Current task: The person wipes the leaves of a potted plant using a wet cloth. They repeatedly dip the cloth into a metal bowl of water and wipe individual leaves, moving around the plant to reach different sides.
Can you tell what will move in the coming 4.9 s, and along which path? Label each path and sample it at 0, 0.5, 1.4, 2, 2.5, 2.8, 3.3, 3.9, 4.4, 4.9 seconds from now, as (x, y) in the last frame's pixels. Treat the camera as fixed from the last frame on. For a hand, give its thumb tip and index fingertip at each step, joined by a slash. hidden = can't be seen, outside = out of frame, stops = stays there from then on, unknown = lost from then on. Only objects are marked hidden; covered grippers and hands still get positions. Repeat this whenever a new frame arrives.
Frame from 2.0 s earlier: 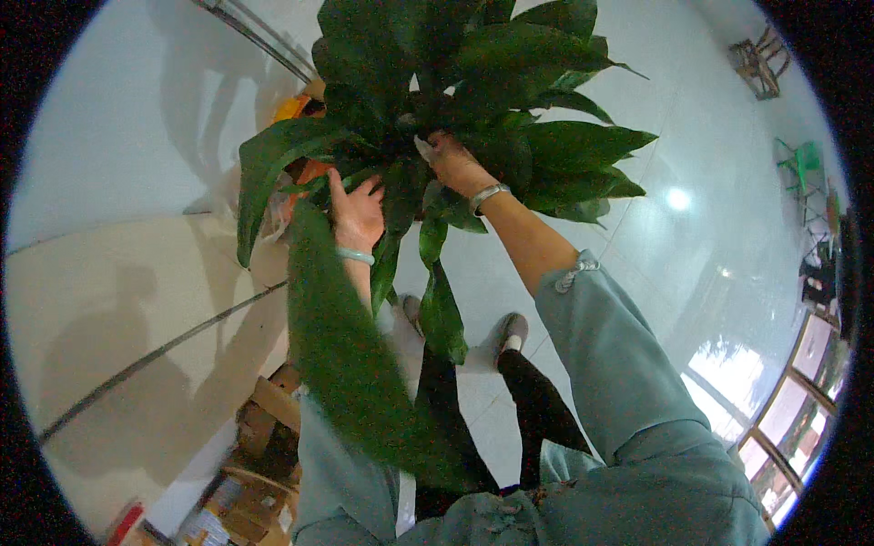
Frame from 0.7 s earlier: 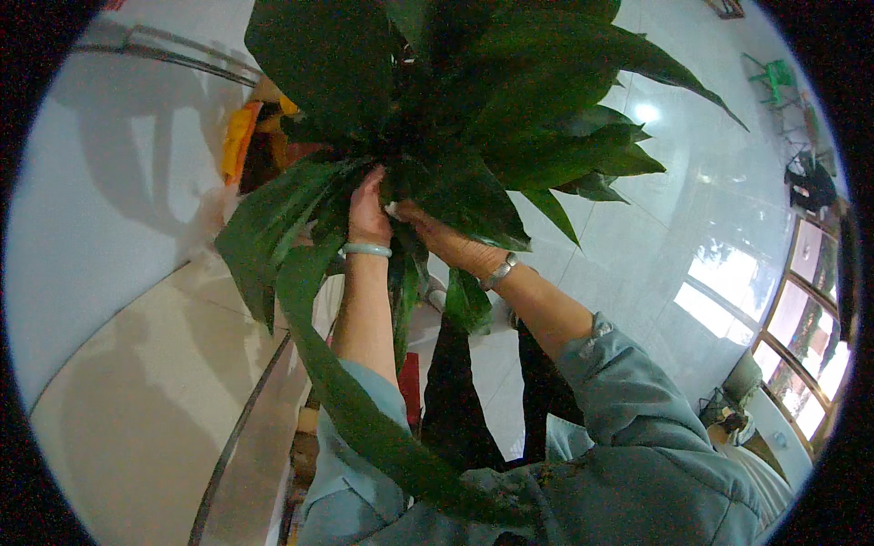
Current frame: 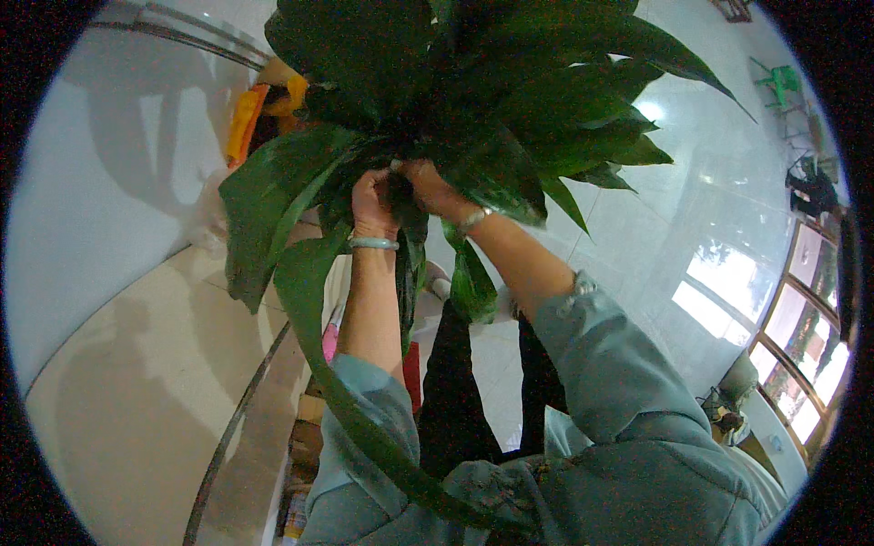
small white cloth: (396, 167) (398, 211) (418, 168) (409, 199) (401, 177) (403, 134) (402, 203) (409, 209) (418, 197) (414, 164)
left hand: (381, 170)/(394, 168) (393, 172)/(405, 167) (401, 186)/(404, 174) (398, 186)/(416, 179) (396, 184)/(408, 175) (405, 182)/(415, 171) (403, 188)/(403, 173) (406, 189)/(409, 179) stops
right hand: (405, 175)/(394, 163) (420, 230)/(407, 220) (426, 184)/(422, 173) (420, 201)/(409, 189) (414, 194)/(411, 179) (411, 146)/(410, 137) (416, 207)/(415, 203) (424, 216)/(422, 211) (427, 210)/(427, 203) (424, 173)/(421, 164)

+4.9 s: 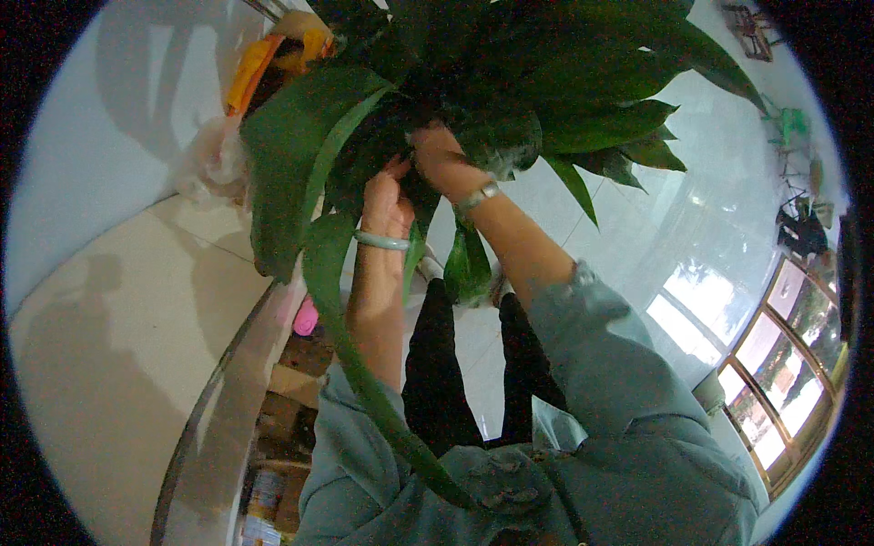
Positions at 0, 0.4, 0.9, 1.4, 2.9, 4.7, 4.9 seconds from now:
small white cloth: (412, 138) (414, 122) (415, 216) (414, 183) (557, 228) (636, 228) (645, 198)
left hand: (407, 159)/(406, 145) (407, 153)/(416, 143) (406, 155)/(414, 147) (401, 156)/(411, 148) (438, 217)/(413, 213) (487, 236)/(488, 233) (547, 235)/(547, 236)
right hand: (422, 148)/(419, 139) (418, 130)/(418, 127) (427, 225)/(428, 221) (427, 199)/(426, 189) (578, 226)/(568, 227) (640, 220)/(624, 221) (649, 188)/(638, 193)

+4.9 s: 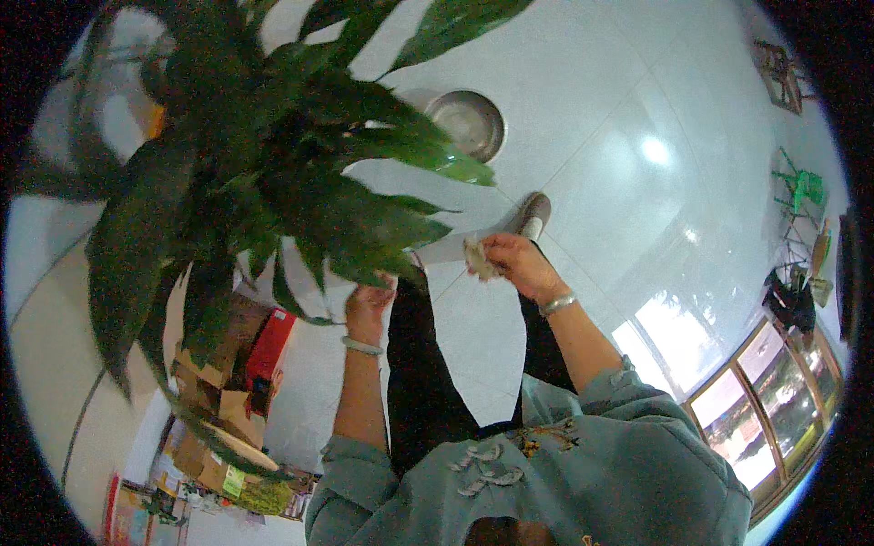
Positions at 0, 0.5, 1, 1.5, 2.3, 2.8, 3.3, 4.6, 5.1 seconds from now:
small white cloth: (478, 258) (469, 132) (464, 127) (615, 98) hidden hidden hidden hidden hidden
round metal bowl: (464, 128) (464, 128) (471, 125) (602, 108) hidden hidden hidden hidden hidden
left hand: (366, 277)/(376, 275) (447, 178)/(443, 173) (452, 168)/(448, 165) (535, 150)/(536, 144) outside unknown
right hand: (483, 246)/(471, 250) (488, 158)/(483, 157) (572, 212)/(565, 216) (576, 128)/(577, 99) unknown

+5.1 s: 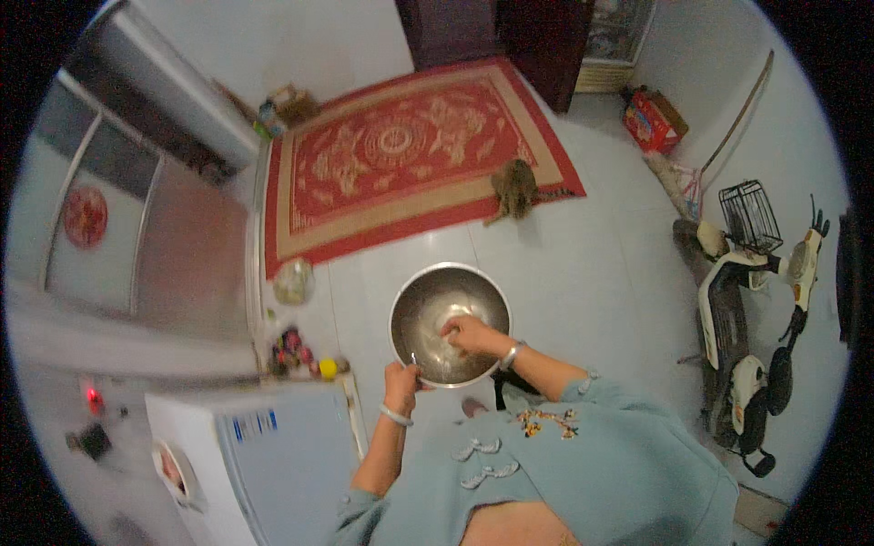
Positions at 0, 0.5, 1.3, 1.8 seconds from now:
small white cloth: (449, 325) (422, 173) (431, 51) (446, 22)
round metal bowl: (449, 324) (425, 163) (431, 43) (448, 18)
left hand: (419, 367)/(423, 360) (399, 190)/(402, 192) (410, 51)/(413, 51) (430, 22)/(431, 22)
right hand: (452, 342)/(446, 338) (432, 185)/(431, 184) (438, 57)/(436, 57) (451, 23)/(450, 26)

